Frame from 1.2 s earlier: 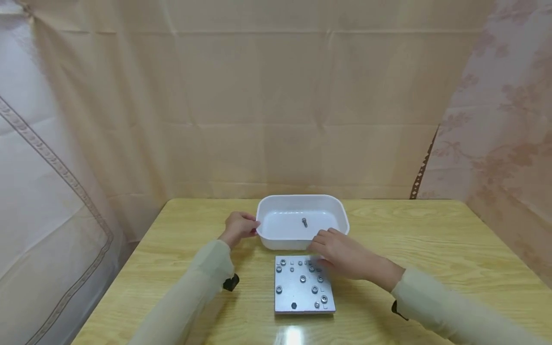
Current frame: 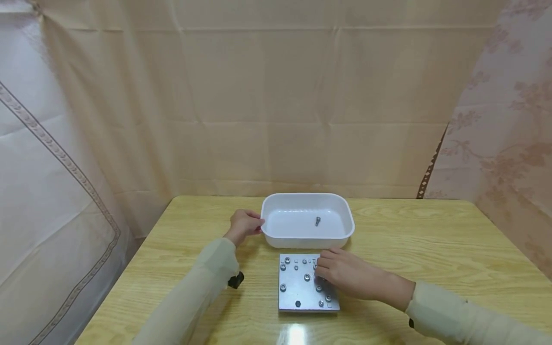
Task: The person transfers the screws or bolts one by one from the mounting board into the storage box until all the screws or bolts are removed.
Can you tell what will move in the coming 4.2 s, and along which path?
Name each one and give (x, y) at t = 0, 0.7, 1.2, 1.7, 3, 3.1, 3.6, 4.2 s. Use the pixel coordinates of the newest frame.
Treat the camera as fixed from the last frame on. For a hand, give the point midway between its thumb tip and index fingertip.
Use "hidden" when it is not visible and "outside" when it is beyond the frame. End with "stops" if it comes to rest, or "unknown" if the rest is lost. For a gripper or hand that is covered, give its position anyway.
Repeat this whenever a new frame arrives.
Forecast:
large silver socket bolt: hidden hidden hidden hidden (326, 275) (326, 275) (324, 263) (328, 253)
right hand: (321, 276) (323, 275) (323, 276) (323, 274) (328, 268) (329, 267) (327, 256) (329, 248)

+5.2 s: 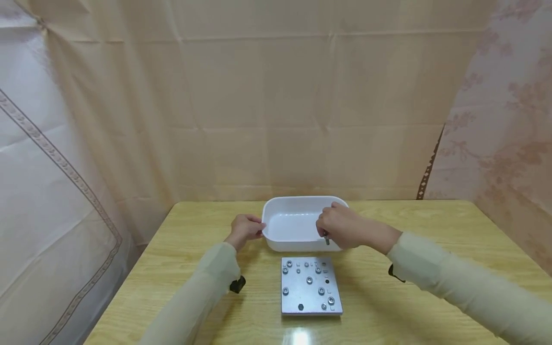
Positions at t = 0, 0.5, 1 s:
large silver socket bolt: (327, 241) (315, 227) (313, 223)
right hand: (327, 235) (314, 224) (313, 220)

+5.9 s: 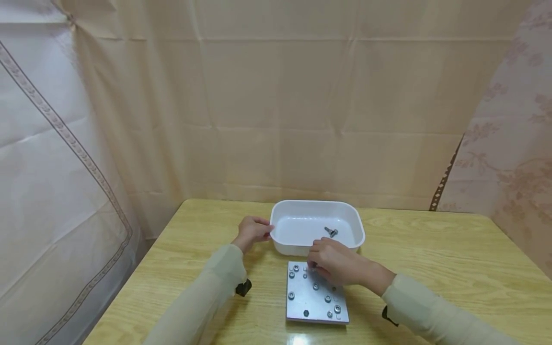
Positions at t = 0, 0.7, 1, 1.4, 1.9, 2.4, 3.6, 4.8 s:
small silver screw: (313, 266) (310, 259) (313, 251) (313, 235) (317, 227) (322, 223) hidden (316, 225)
right hand: (312, 269) (309, 260) (310, 249) (311, 230) (317, 224) (323, 218) (303, 231) (304, 275)

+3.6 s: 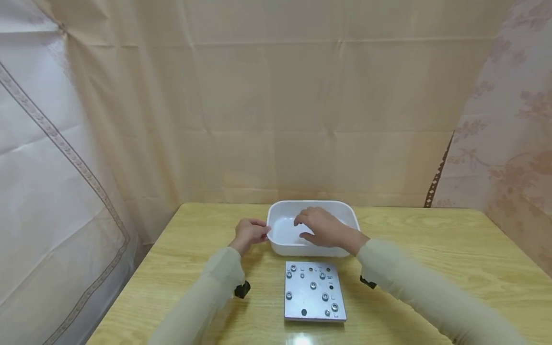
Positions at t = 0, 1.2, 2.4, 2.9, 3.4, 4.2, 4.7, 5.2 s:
small silver screw: (302, 275) (301, 275) (302, 274) (302, 274) (303, 268) (314, 244) (321, 232) (319, 225)
right hand: (298, 231) (299, 274) (299, 276) (299, 275) (301, 268) (314, 242) (320, 229) (318, 222)

